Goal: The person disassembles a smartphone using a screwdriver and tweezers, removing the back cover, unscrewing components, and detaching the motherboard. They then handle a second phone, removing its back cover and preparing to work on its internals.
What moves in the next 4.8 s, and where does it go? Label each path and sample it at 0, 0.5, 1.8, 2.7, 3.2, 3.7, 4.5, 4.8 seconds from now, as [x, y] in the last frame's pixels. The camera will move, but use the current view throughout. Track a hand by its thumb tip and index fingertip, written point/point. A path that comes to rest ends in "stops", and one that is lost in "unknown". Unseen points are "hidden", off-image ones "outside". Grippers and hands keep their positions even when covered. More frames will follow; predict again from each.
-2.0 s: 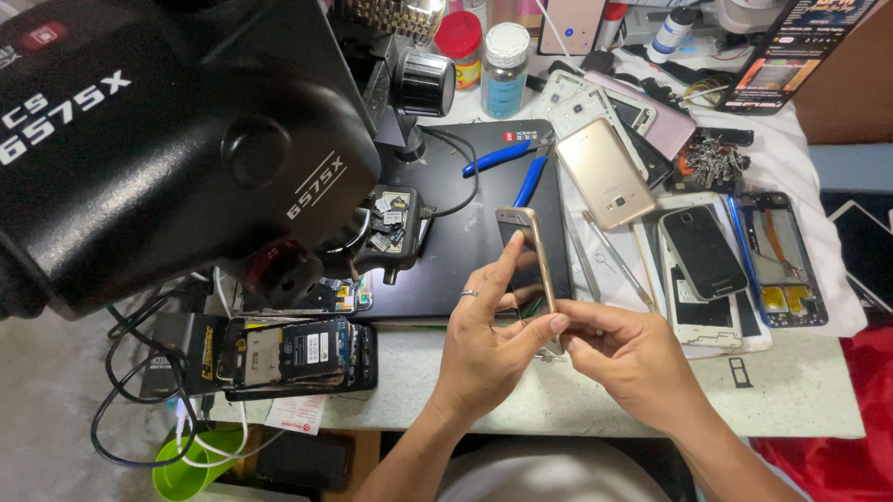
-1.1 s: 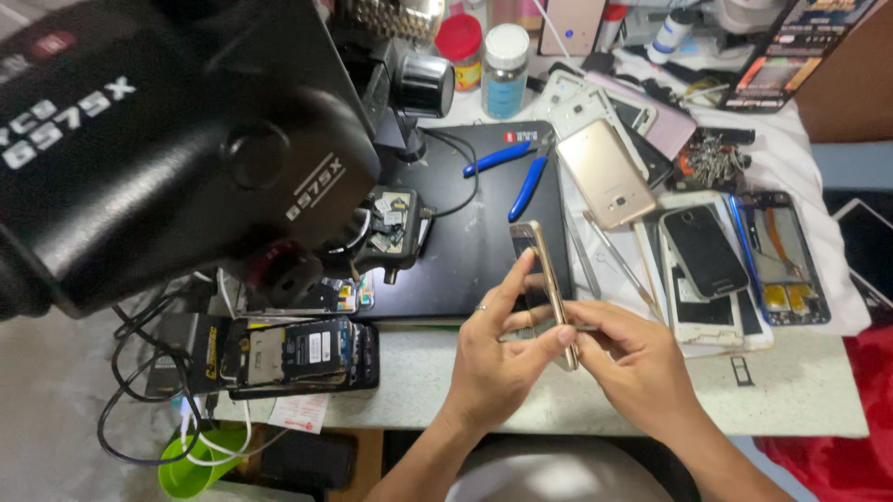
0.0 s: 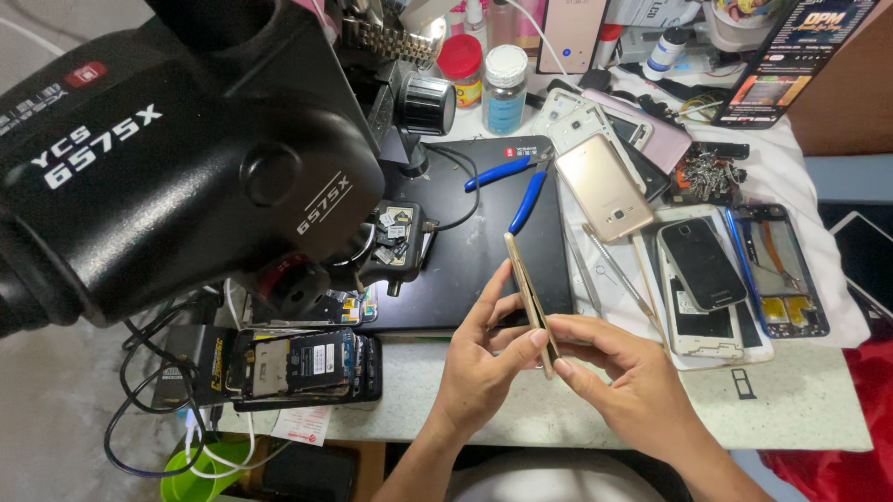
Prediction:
gold smartphone body: [527, 304] [527, 304] [521, 296] [521, 307] [521, 308] [516, 316] [473, 289] [473, 272]
gold phone back cover: [534, 303] [536, 302] [537, 297] [544, 304] [559, 294] [571, 283] [605, 331] [542, 414]
left hand: [538, 334]/[506, 264] [538, 330]/[506, 262] [529, 310]/[500, 255] [526, 322]/[500, 264] [533, 332]/[501, 268] [523, 341]/[499, 276] [467, 308]/[468, 259] [467, 286]/[467, 244]
right hand: [559, 368]/[550, 321] [561, 369]/[553, 319] [556, 365]/[564, 328] [568, 357]/[570, 334] [586, 357]/[586, 321] [606, 337]/[624, 283] [685, 393]/[677, 346] [624, 453]/[607, 415]

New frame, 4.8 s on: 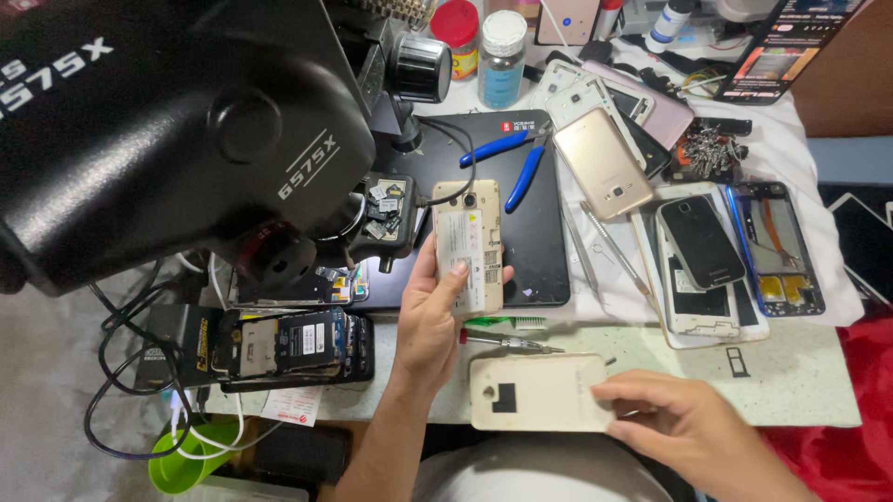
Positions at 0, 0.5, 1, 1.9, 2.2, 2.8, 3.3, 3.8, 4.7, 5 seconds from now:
gold smartphone body: [467, 248] [465, 248] [465, 250] [500, 276] [502, 281] [505, 279] [504, 277] [504, 277] [506, 276] [505, 266]
gold phone back cover: [539, 393] [524, 379] stops
silver screwdriver with red cap: [508, 342] [508, 342] [498, 338] [602, 270] [600, 272] [601, 279] [613, 326] [622, 340] [611, 254] [594, 250]
left hand: [461, 262]/[462, 220] [460, 263]/[460, 221] [460, 265]/[459, 220] [499, 283]/[489, 247] [505, 287]/[476, 247] [507, 287]/[476, 251] [556, 341]/[559, 323] [560, 356]/[570, 340] [502, 321]/[506, 273] [497, 308]/[514, 269]
right hand: [618, 432]/[602, 395] [542, 364]/[540, 344] [520, 345]/[519, 329] [588, 308]/[585, 288] [588, 277]/[579, 274] [581, 287]/[574, 270] [587, 339]/[580, 325] [599, 354]/[588, 336] [606, 272]/[642, 196] [585, 272]/[610, 202]

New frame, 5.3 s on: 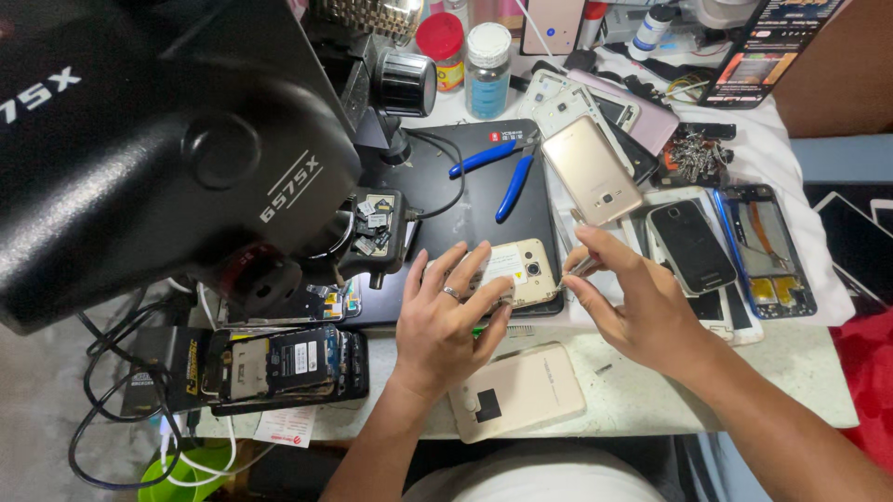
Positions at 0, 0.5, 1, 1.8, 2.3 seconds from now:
silver screwdriver with red cap: [580, 265] [572, 281] [567, 271] [568, 282] [565, 290]
left hand: [504, 310]/[508, 282] [504, 308]/[504, 282] [506, 307]/[491, 293] stops
right hand: [568, 284]/[582, 229] [564, 293]/[561, 264] [562, 289]/[571, 265] [567, 291]/[559, 252] [567, 300]/[554, 262]

